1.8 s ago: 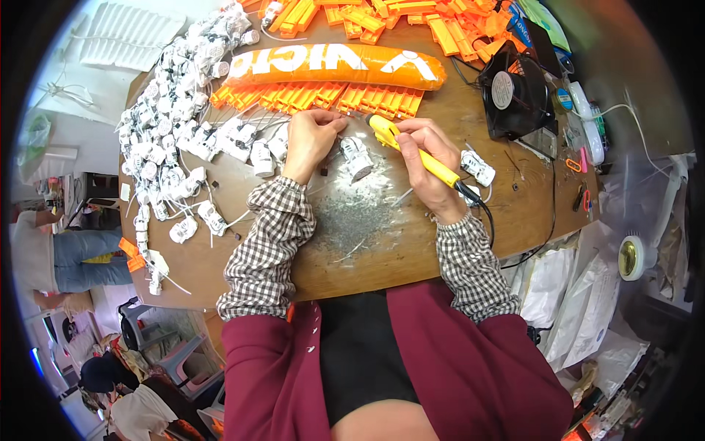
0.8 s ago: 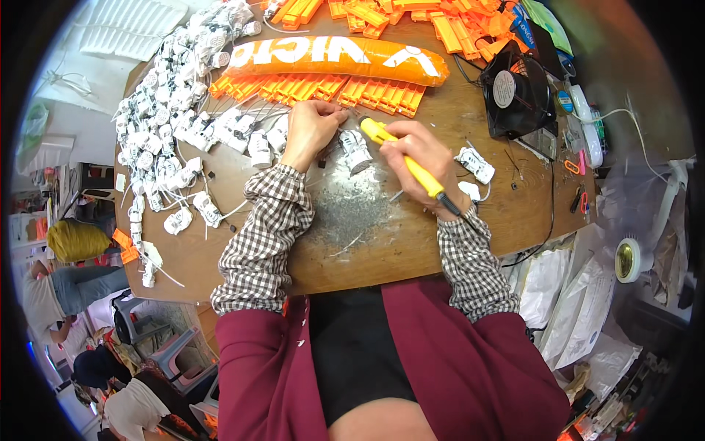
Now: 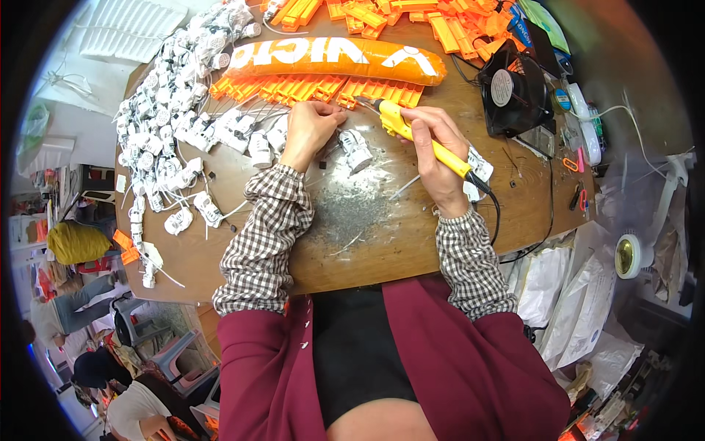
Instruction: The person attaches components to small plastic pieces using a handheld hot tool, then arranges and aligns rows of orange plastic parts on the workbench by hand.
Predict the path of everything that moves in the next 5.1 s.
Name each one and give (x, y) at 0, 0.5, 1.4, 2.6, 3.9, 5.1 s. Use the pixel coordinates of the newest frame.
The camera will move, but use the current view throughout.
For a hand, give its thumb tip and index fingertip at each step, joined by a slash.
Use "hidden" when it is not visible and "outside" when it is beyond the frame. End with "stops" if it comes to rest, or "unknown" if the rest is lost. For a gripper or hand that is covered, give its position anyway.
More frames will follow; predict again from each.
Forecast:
yellow soldering iron: (423, 137) (410, 141) (432, 129) (406, 120) (434, 107) (485, 103)
orange plastic housing: (350, 92) (350, 92) (350, 92) (350, 92) (350, 92) (327, 89)
left hand: (341, 115)/(334, 116) (344, 113)/(335, 114) (342, 113)/(334, 114) (335, 109)/(332, 117) (335, 108)/(334, 115) (327, 130)/(328, 110)
right hand: (413, 121)/(405, 112) (397, 127)/(403, 137) (431, 113)/(420, 99) (395, 103)/(397, 115) (439, 90)/(424, 79) (517, 99)/(489, 77)

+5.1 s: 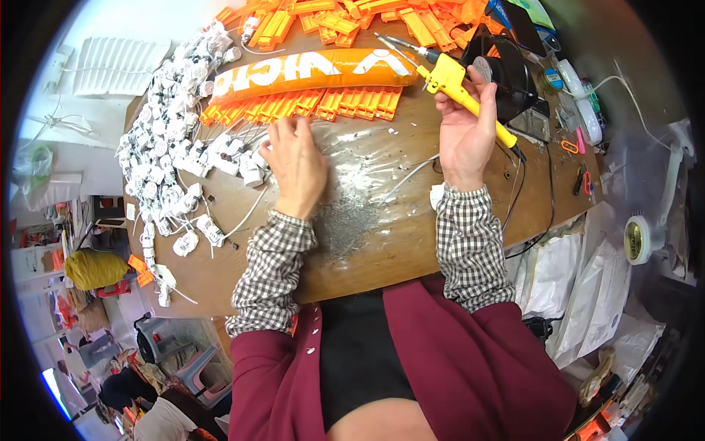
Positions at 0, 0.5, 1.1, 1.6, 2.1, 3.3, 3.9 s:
yellow soldering iron: (463, 96) (507, 114) (502, 143) (498, 154) (469, 148) (387, 216) (365, 136)
white plastic module with wires: (437, 196) (437, 196) (437, 196) (385, 220) (330, 208) (284, 237) (332, 209)
orange plastic housing: (306, 104) (315, 104) (325, 105) stops
left hand: (312, 143)/(310, 124) (373, 126)/(380, 100) (424, 147)/(417, 128) (384, 235)/(378, 202) (333, 217)/(331, 189) (292, 230)/(288, 231) (371, 206)/(357, 185)
right hand: (495, 87)/(463, 67) (545, 117)/(520, 88) (530, 146)/(513, 124) (527, 153)/(508, 133) (502, 146)/(478, 127) (409, 186)/(383, 187) (384, 99)/(346, 116)

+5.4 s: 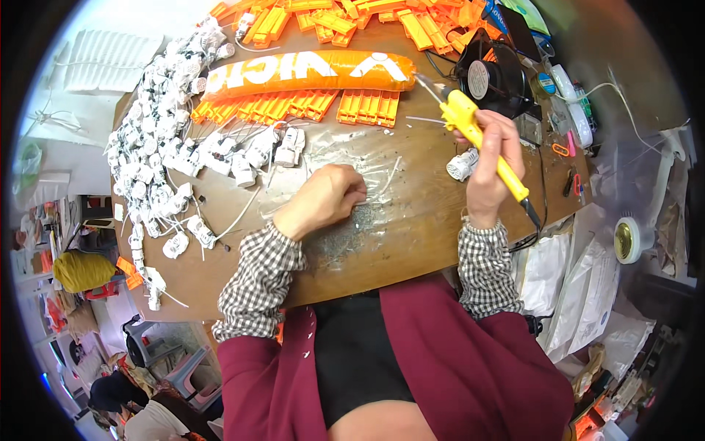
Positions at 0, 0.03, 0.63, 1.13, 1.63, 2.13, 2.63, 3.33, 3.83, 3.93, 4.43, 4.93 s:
yellow soldering iron: (478, 137) (481, 138) (427, 150) (422, 150) (425, 149) (427, 137) (411, 144) (450, 130) (464, 125) (461, 126) (453, 129) (411, 144)
left hand: (355, 182)/(357, 178) (354, 185)/(355, 182) (344, 128)/(337, 132) (343, 127)/(336, 134) (342, 127)/(335, 136) (335, 124)/(332, 129) (331, 128)/(329, 134) stops
right hand: (484, 125)/(470, 114) (492, 126)/(477, 113) (424, 134)/(418, 138) (414, 134)/(414, 144) (419, 133)/(418, 144) (425, 121)/(411, 116) (402, 128)/(406, 140) (466, 115)/(444, 99) (487, 112)/(461, 94) (485, 112)/(459, 94) (469, 115)/(448, 103) (397, 129)/(403, 139)

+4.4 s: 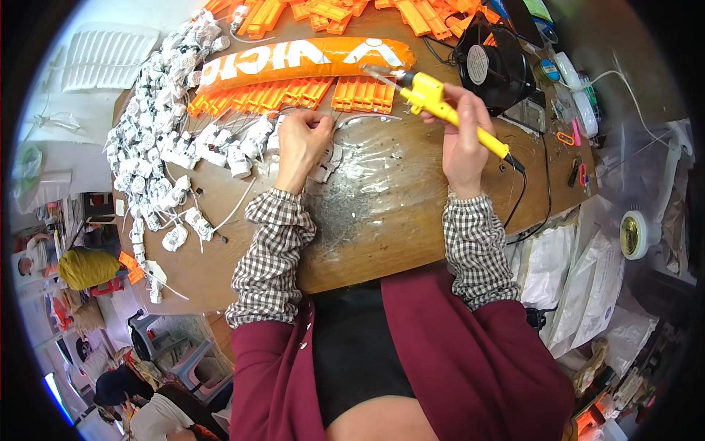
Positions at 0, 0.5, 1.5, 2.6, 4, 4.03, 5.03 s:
yellow soldering iron: (452, 115) (408, 130) (457, 112) (511, 132) (481, 133) stops
white plastic module with wires: (325, 164) (325, 162) (325, 162) hidden (298, 152) (298, 152) hidden
white plastic module with wires: (471, 146) (471, 146) (471, 146) (471, 146) (360, 175) stops
left hand: (328, 118)/(323, 122) (329, 115)/(323, 122) (329, 117)/(323, 122) (335, 106)/(333, 95) (392, 185)/(398, 164) (398, 178)/(401, 156) (360, 119)/(361, 117)
right hand: (467, 100)/(445, 88) (392, 116)/(399, 125) (475, 96)/(453, 78) (540, 132)/(522, 110) (502, 127)/(489, 112) (501, 127)/(488, 112) (511, 131)/(491, 113)

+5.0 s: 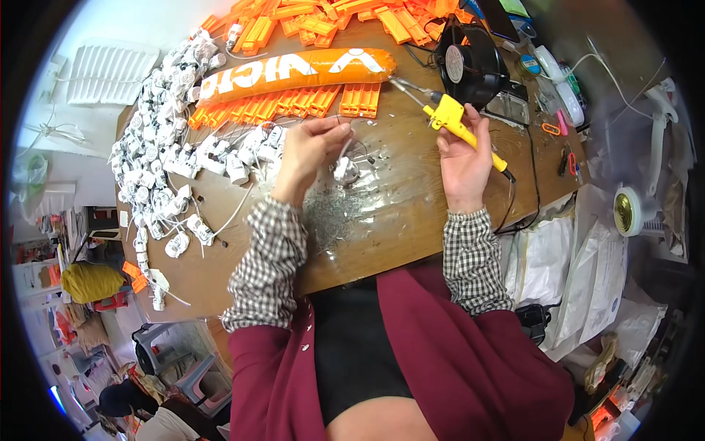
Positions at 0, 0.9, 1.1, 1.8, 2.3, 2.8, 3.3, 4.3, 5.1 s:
yellow soldering iron: (460, 130) (419, 140) (415, 141) (443, 126) (419, 140) (441, 127) (442, 129) (410, 129) (448, 113)
white plastic module with wires: (345, 171) (328, 169) (327, 169) (328, 170) (327, 170) (327, 170) (328, 170) stops
left hand: (345, 125)/(346, 123) (342, 123)/(337, 129) (343, 120)/(339, 127) (342, 121)/(338, 128) (345, 121)/(339, 128) (343, 121)/(337, 128) (343, 119)/(337, 126) (335, 123)/(331, 129) (336, 123)/(332, 129)
right hand: (490, 123)/(468, 108) (408, 127)/(414, 136) (402, 126)/(410, 136) (453, 109)/(432, 100) (410, 126)/(413, 137) (444, 114)/(430, 105) (452, 113)/(434, 101) (398, 115)/(403, 126) (464, 96)/(443, 82)

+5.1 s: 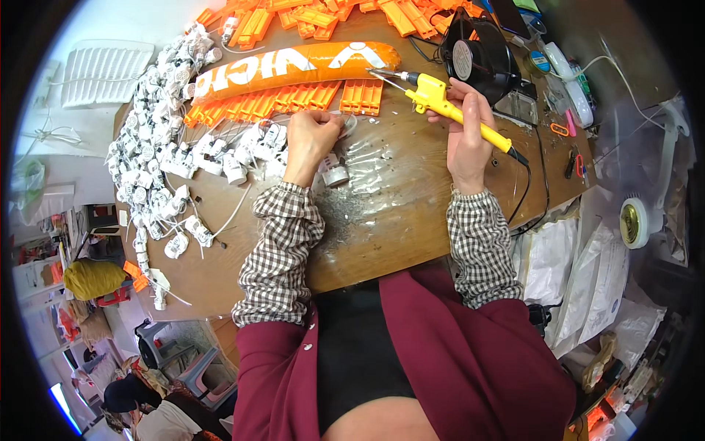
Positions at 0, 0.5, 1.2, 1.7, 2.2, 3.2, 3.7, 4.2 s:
yellow soldering iron: (455, 112) (416, 130) (417, 130) (449, 114) (453, 110) (404, 87) (404, 81) (420, 81)
white plastic module with wires: (333, 171) (331, 171) (331, 170) (329, 171) (330, 172) (278, 149) (219, 189) (219, 189)
left hand: (337, 120)/(332, 125) (335, 119)/(331, 126) (337, 118)/(330, 126) (335, 119)/(330, 126) (346, 125)/(338, 131) (329, 146)/(326, 138) (335, 134)/(338, 121) (194, 243)/(192, 222)
right hand: (472, 96)/(450, 80) (406, 116)/(410, 126) (405, 116)/(404, 122) (464, 96)/(444, 80) (471, 94)/(450, 78) (426, 68)/(401, 60) (430, 69)/(408, 62) (448, 68)/(424, 58)

